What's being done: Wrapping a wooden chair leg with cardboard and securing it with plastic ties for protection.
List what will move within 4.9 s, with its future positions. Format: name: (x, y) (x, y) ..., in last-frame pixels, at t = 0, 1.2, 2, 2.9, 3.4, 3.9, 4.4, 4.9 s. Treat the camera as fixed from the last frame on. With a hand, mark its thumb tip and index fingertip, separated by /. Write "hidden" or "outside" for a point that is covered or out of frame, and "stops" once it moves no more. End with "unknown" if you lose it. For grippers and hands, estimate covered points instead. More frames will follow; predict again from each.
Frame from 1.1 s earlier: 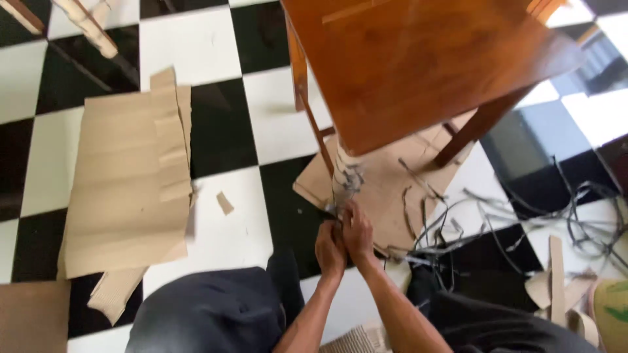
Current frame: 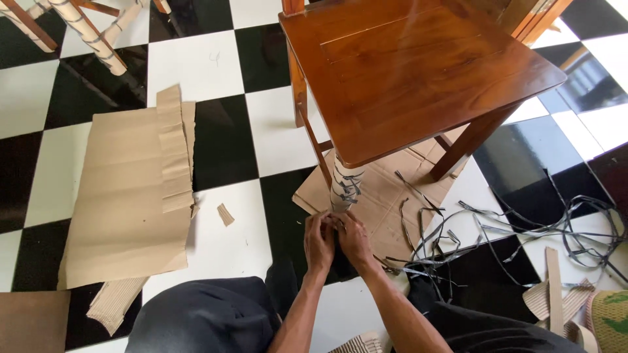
black plastic tie: (334, 218) (335, 220) (336, 217) (336, 221) (341, 209) (338, 206) (335, 207) (333, 213)
left hand: (328, 223)/(330, 212) (333, 223)/(331, 224) (335, 214)/(337, 220) (320, 212)/(322, 215) (313, 199)/(316, 200) (308, 193)/(312, 196) (327, 201)/(325, 204) (333, 210)/(330, 212)
right hand: (337, 223)/(331, 217) (339, 222)/(343, 222) (339, 222)/(337, 222) (354, 222)/(352, 227) (359, 212)/(353, 217) (365, 209)/(358, 214) (343, 214)/(344, 213) (343, 216)/(337, 223)

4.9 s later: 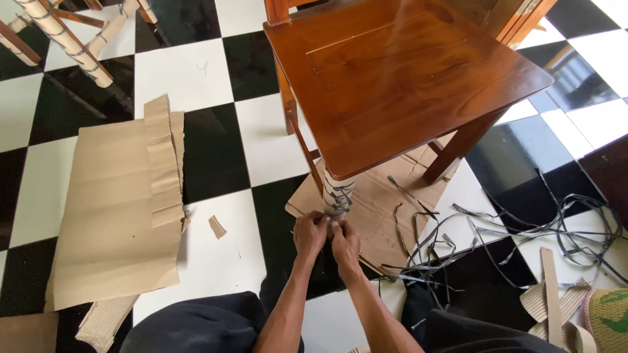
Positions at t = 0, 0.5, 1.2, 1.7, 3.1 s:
right hand: (339, 223)/(333, 231) (334, 226)/(331, 231) (332, 214)/(331, 220) (337, 214)/(332, 218) (335, 215)/(330, 213)

